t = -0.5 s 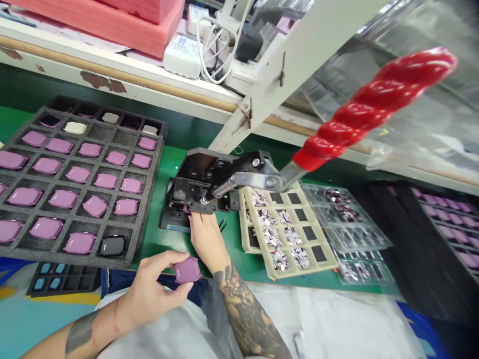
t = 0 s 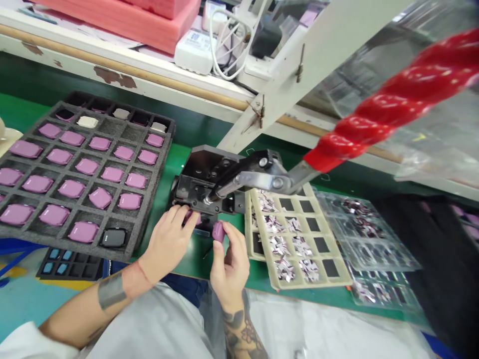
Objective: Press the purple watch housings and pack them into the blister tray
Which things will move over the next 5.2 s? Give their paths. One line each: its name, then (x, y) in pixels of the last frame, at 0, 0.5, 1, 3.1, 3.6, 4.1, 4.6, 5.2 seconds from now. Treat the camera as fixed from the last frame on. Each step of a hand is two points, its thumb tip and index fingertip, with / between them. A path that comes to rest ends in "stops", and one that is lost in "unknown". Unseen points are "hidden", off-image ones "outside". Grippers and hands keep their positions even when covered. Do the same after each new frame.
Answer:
black tweezers: (207, 250) (207, 250) (207, 250) (238, 252) (228, 257) (225, 257) (267, 283) (216, 240)
purple watch housing: (219, 231) (219, 240) (175, 250) hidden hidden hidden hidden hidden
purple watch housing: hidden hidden hidden (173, 268) (191, 241) (190, 241) (184, 234) (187, 249)
left hand: (188, 226)/(197, 214) (188, 219)/(204, 210) (176, 258)/(183, 250) (181, 274)/(178, 250) (196, 247)/(196, 229) (195, 247)/(194, 226) (189, 235)/(189, 220) (189, 256)/(190, 245)
right hand: (217, 244)/(221, 225) (219, 250)/(224, 233) (179, 270)/(185, 252) (241, 256)/(239, 246) (219, 253)/(217, 249) (223, 256)/(220, 252) (273, 265)/(260, 270) (289, 235)/(279, 226)

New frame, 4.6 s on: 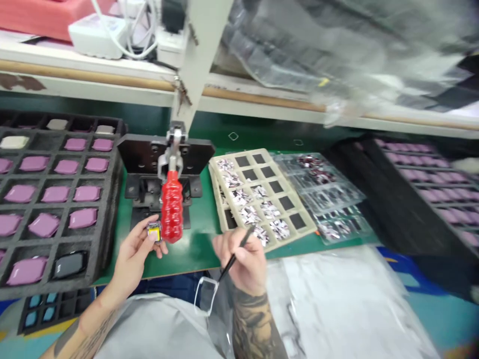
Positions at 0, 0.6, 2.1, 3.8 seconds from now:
black tweezers: (236, 254) (191, 228) stops
purple watch housing: (154, 232) (163, 246) (166, 251) hidden
white tray cover sheet: (344, 304) (344, 304) (344, 304) outside
left hand: (157, 232)/(159, 217) (165, 253)/(166, 241) (169, 252)/(173, 249) unknown
right hand: (234, 235)/(228, 243) (253, 202)/(244, 196) (171, 248)/(175, 248) outside

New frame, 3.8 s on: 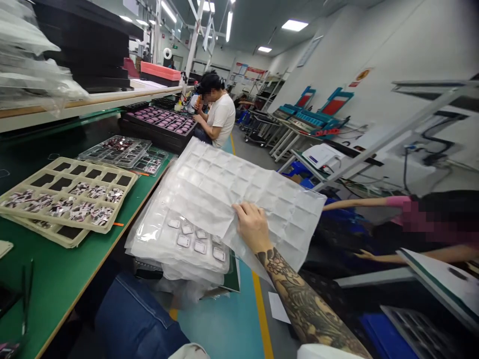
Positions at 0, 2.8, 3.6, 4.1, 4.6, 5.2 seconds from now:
purple watch back cover: hidden hidden (186, 235) outside outside outside
white tray cover sheet: (251, 199) (242, 255) hidden hidden hidden hidden
right hand: (240, 216)/(231, 207) (238, 261)/(241, 252) (186, 237)/(179, 230) outside outside outside

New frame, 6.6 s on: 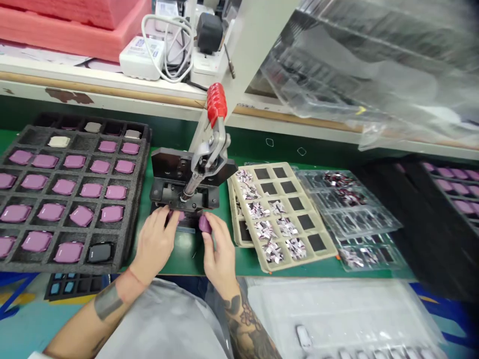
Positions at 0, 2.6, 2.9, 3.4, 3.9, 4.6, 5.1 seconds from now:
black tweezers: hidden (227, 252) (214, 248) (214, 247) (206, 235) (275, 239) (215, 235)
purple watch housing: hidden (66, 178) (158, 246) (175, 237) (174, 236) (170, 234) (176, 237)
left hand: (171, 225)/(180, 212) (65, 172)/(72, 164) (158, 250)/(158, 231) (179, 242)/(177, 226) (177, 241)/(177, 223) (174, 236)/(167, 220) (181, 248)/(173, 227)
right hand: (207, 233)/(203, 214) (225, 249)/(218, 232) (198, 244)/(191, 239) (190, 239)/(188, 237) (191, 239)/(189, 239) (250, 235)/(244, 236) (219, 233)/(216, 229)

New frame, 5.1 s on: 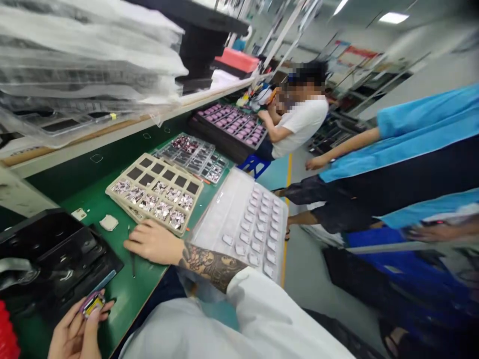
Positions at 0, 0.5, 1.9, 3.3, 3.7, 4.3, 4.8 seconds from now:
purple watch housing: (93, 304) (93, 306) (78, 314) (113, 303) (124, 293) (88, 311) (64, 314)
purple watch back cover: hidden hidden hidden hidden (224, 244) (169, 252) (73, 312)
left hand: (103, 307)/(85, 298) (98, 308)/(87, 303) (82, 315)/(91, 303) (117, 305)/(114, 295) (129, 294)/(132, 285) (91, 307)/(89, 301) (70, 315)/(65, 296)
right hand: (130, 251)/(127, 250) (185, 201)/(183, 199) (96, 289)/(93, 295) (184, 254)/(180, 244) (227, 246)/(225, 241) (171, 257)/(168, 249) (89, 305)/(70, 305)

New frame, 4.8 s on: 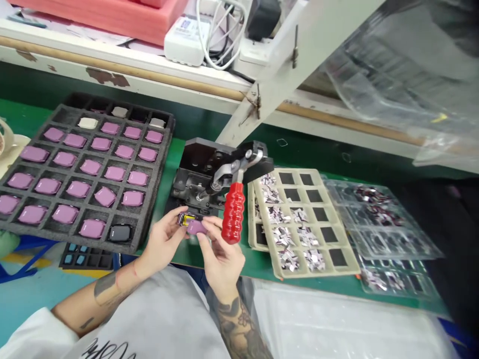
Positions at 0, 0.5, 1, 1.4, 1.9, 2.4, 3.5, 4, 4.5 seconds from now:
red-handled press lever: (234, 213) (234, 213) (234, 213) (235, 211) (353, 105) (353, 105) hidden (231, 241) (215, 206)
purple watch housing: hidden hidden hidden hidden (174, 197) (194, 204) (119, 199) (73, 119) hidden
purple watch housing: (187, 219) (192, 223) (196, 233) (185, 222) (173, 239) (181, 230) (180, 205) hidden hidden
purple watch back cover: (195, 227) (200, 225) (195, 231) (185, 221) (174, 238) (181, 229) hidden hidden hidden
left hand: (191, 225)/(189, 209) (194, 230)/(197, 212) (191, 233)/(200, 226) (187, 228)/(188, 214) (173, 246)/(179, 236) (177, 237)/(183, 221) (102, 201)/(107, 193) (60, 115)/(58, 110) (108, 84)/(99, 104)
right hand: (201, 234)/(200, 223) (201, 235)/(198, 223) (203, 233)/(199, 228) (223, 235)/(237, 207) (257, 226)/(278, 203) (199, 209)/(190, 204) unknown

